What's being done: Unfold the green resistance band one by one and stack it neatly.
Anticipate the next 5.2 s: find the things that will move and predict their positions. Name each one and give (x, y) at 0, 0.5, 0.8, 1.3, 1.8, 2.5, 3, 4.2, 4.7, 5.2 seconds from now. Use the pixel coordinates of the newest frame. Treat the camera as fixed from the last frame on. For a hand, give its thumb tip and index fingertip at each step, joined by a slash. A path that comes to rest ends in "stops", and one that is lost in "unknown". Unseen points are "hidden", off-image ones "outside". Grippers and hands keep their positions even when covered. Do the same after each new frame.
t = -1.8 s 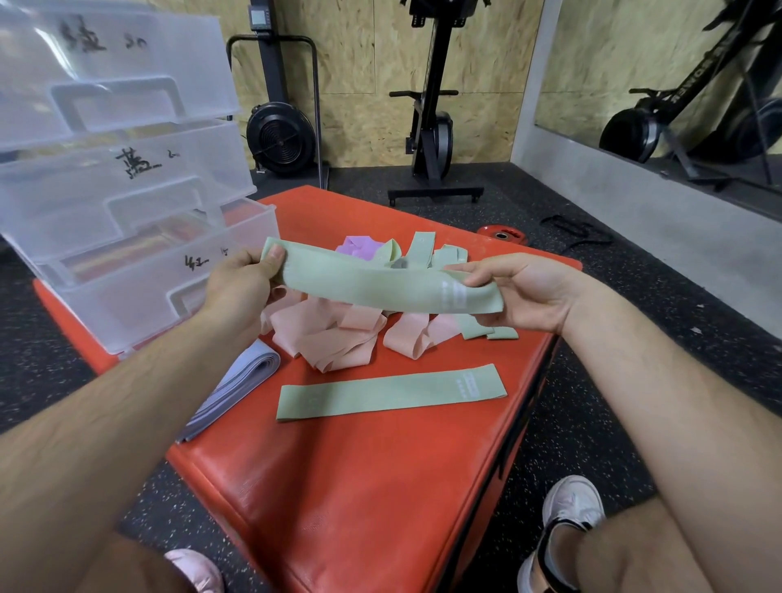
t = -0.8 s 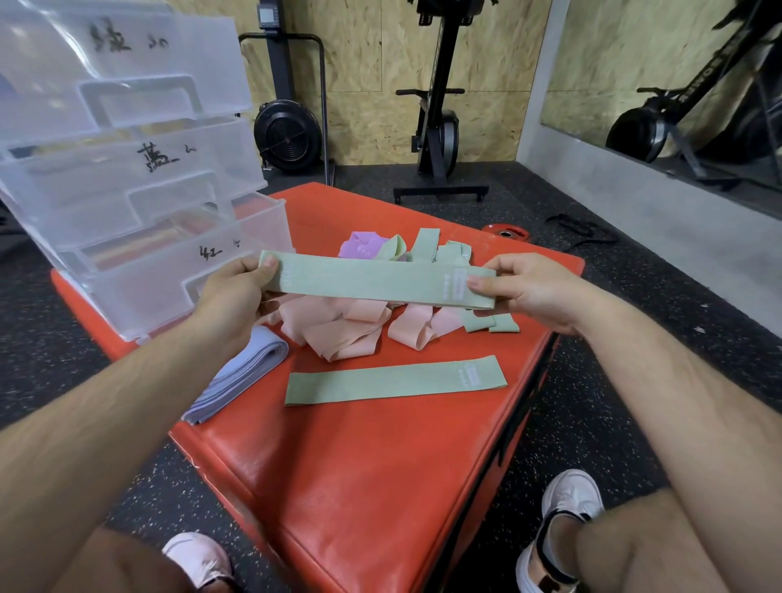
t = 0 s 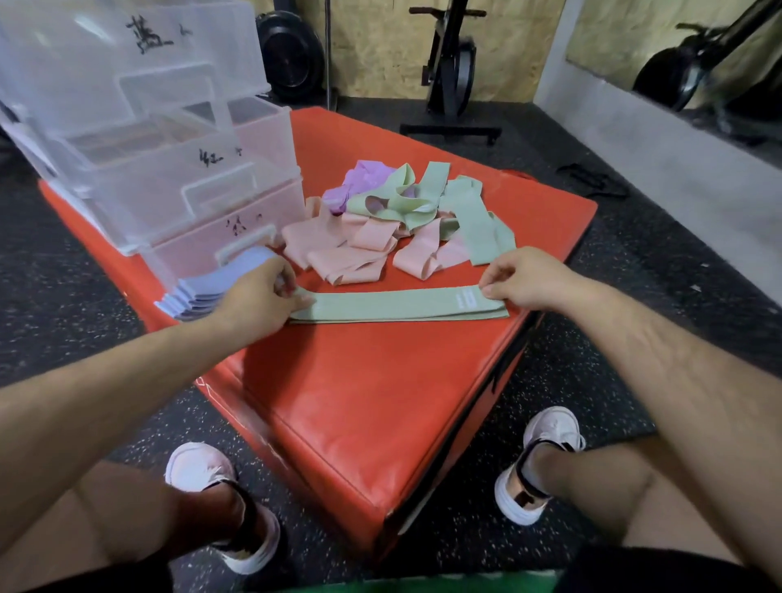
green resistance band: (389, 199) (389, 199) (389, 199) (402, 200) (399, 176) (398, 189) (405, 188) (395, 217) (402, 300) (397, 306)
left hand: (314, 297)/(290, 291) (306, 299)/(294, 304) (354, 232)/(346, 232) (379, 212)/(378, 202) (356, 149)/(365, 154) (387, 151)/(386, 147) (394, 128)/(394, 139) (287, 186)/(291, 189) (299, 294)/(293, 306) (290, 298)/(290, 298)
right hand: (485, 294)/(481, 292) (484, 298)/(482, 302) (435, 231)/(423, 231) (430, 220)/(417, 205) (405, 208)/(412, 189) (397, 214)/(413, 150) (396, 157)/(392, 166) (479, 239)/(477, 234) (497, 290)/(493, 285) (487, 302)/(489, 284)

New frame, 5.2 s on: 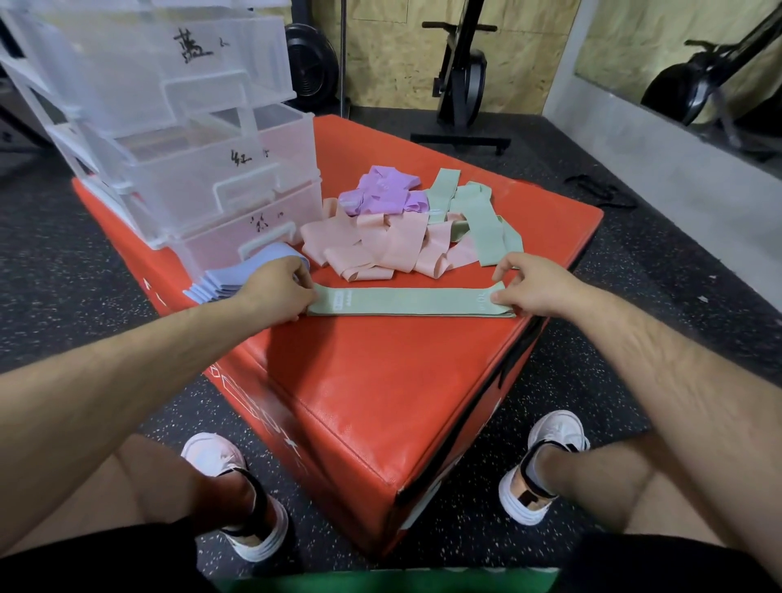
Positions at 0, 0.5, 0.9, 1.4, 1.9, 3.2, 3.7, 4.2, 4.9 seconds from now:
green resistance band: (484, 227) (484, 227) (484, 227) (482, 223) (466, 187) (411, 229) (409, 299) (413, 295) (440, 262)
left hand: (307, 291)/(308, 291) (339, 267)/(338, 272) (453, 248)/(459, 248) (451, 248)/(455, 237) (457, 175)/(450, 182) (322, 212)/(309, 218) (323, 286)/(311, 277) (325, 287)/(316, 289) (489, 249)/(493, 250)
right hand: (494, 300)/(497, 283) (485, 269)/(485, 265) (490, 264)/(478, 261) (493, 259)/(485, 244) (468, 185)/(463, 179) (506, 240)/(506, 229) (491, 290)/(494, 284) (489, 287)/(491, 289) (525, 270)/(517, 254)

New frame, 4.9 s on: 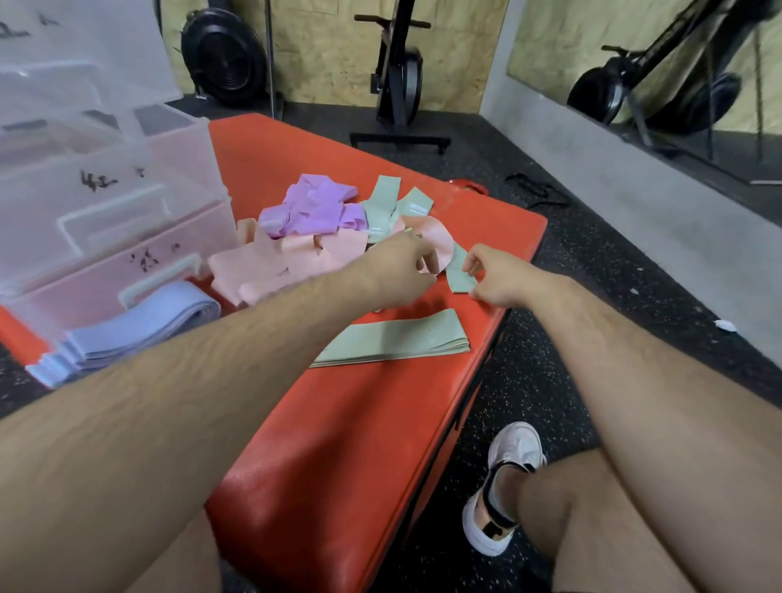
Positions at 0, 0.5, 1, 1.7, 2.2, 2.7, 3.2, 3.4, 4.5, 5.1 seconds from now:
green resistance band: (459, 271) (449, 244) (396, 211) (361, 203) (344, 245) (348, 335) stops
green resistance band: (381, 202) (381, 202) (381, 202) (381, 202) (381, 202) (381, 202) (381, 202) (381, 202) (379, 206) (330, 215)
left hand: (436, 279)/(440, 280) (432, 240)/(427, 217) (387, 193)/(373, 189) (301, 145)/(293, 158) (242, 206)/(231, 210) (248, 321)/(226, 320) (242, 338)/(226, 340) (250, 325)/(229, 333) (359, 228)/(359, 223) (321, 189)/(323, 213)
right hand: (475, 293)/(466, 275) (458, 228)/(451, 236) (402, 216)/(402, 213) (416, 245)/(420, 244) (455, 257)/(455, 245) (451, 311)/(447, 309) (447, 335)/(440, 329) (440, 322)/(436, 323) (395, 223)/(390, 240) (344, 230)/(323, 228)

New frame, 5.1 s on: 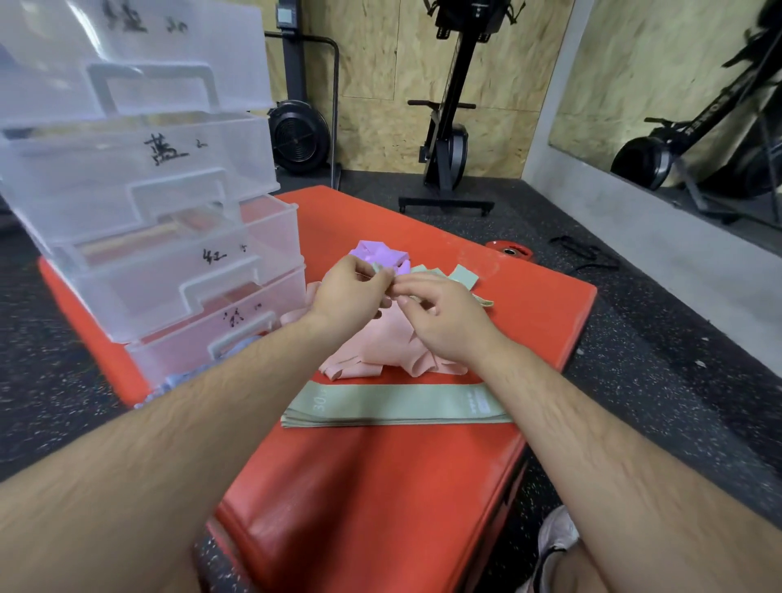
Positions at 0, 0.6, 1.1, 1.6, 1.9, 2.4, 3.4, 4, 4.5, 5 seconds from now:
green resistance band: (391, 284) (323, 303) (323, 285) (374, 315) (403, 371) (402, 397) stops
green resistance band: (461, 278) (461, 278) (461, 278) (461, 278) (461, 278) (461, 278) (461, 278) (423, 255) (420, 214) (397, 281)
left hand: (387, 264)/(387, 284) (303, 285)/(302, 289) (246, 254)/(249, 255) (262, 305)/(257, 304) (295, 360)/(287, 356) (296, 388)/(296, 376) (406, 310)/(411, 296) (391, 283)/(398, 275) (403, 237)/(385, 234) (376, 250)/(372, 249)
right hand: (405, 299)/(386, 296) (334, 304)/(328, 300) (391, 314)/(393, 314) (478, 316)/(480, 318) (506, 366)/(506, 361) (502, 395)/(499, 379) (437, 296)/(434, 290) (443, 260)/(429, 250) (445, 203)/(431, 180) (425, 263)/(408, 251)

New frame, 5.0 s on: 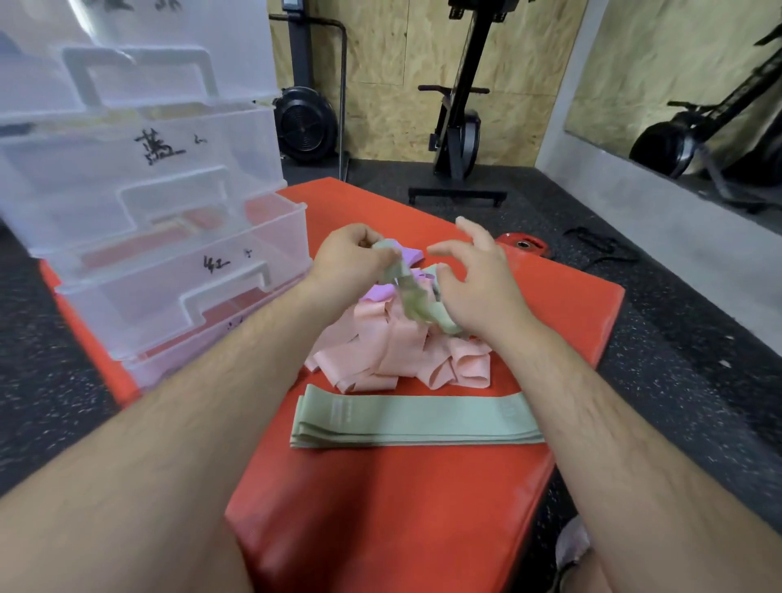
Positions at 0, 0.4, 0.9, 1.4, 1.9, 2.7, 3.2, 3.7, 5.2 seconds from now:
green resistance band: (415, 291) (406, 313) (405, 297) (411, 294) (435, 378) (422, 415) stops
green resistance band: (501, 337) (501, 337) (501, 337) (501, 337) (501, 337) (501, 337) (501, 337) (458, 293) (372, 322)
left hand: (392, 254)/(387, 253) (388, 279)/(394, 258) (373, 268)/(372, 250) (319, 257)/(313, 240) (318, 349)/(317, 337) (322, 403)/(315, 392) (411, 335)/(415, 326) (444, 305)/(454, 295) (340, 287)/(347, 288)
right hand: (445, 268)/(426, 256) (398, 281)/(391, 263) (404, 312)/(416, 306) (490, 325)/(505, 325) (555, 385)/(545, 360) (541, 410)/(525, 415) (475, 319)/(464, 323) (466, 307)/(467, 321) (413, 325)/(412, 322)

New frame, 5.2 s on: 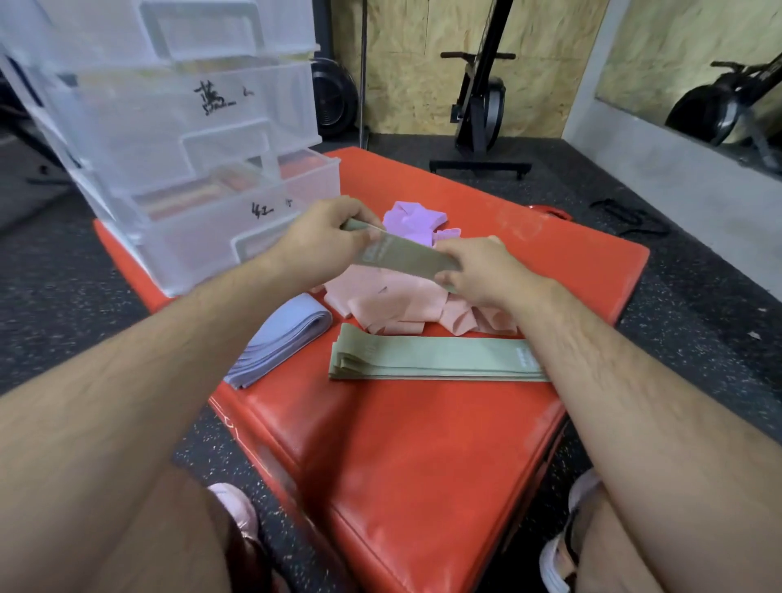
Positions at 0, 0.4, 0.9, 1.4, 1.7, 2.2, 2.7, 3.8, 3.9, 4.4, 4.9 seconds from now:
stack of green resistance bands: (440, 359) (440, 359) (440, 359) (440, 359) (440, 359) (440, 359) (440, 359) (538, 379) (547, 374) (472, 366) (463, 368)
green resistance band: (406, 254) (431, 266) (454, 355) (452, 359) (452, 359) (452, 359) (452, 359) hidden hidden hidden hidden
left hand: (373, 232)/(380, 232) (348, 247)/(347, 250) (373, 323)/(368, 315) (413, 367)/(409, 338) (423, 384)/(425, 342) (422, 380)/(422, 343) (482, 383)/(478, 351) (526, 391)/(536, 373) (524, 397)/(533, 372) (442, 375)/(447, 352) (413, 361)/(409, 311)
right hand: (439, 274)/(438, 271) (517, 278)/(518, 270) (548, 344)/(536, 332) (500, 352)/(480, 328) (459, 381)/(447, 343) (460, 379)/(448, 347) (555, 336)/(558, 325) (597, 343)/(594, 339) (577, 338)/(574, 333) (506, 324)/(507, 319) (417, 335)/(434, 326)

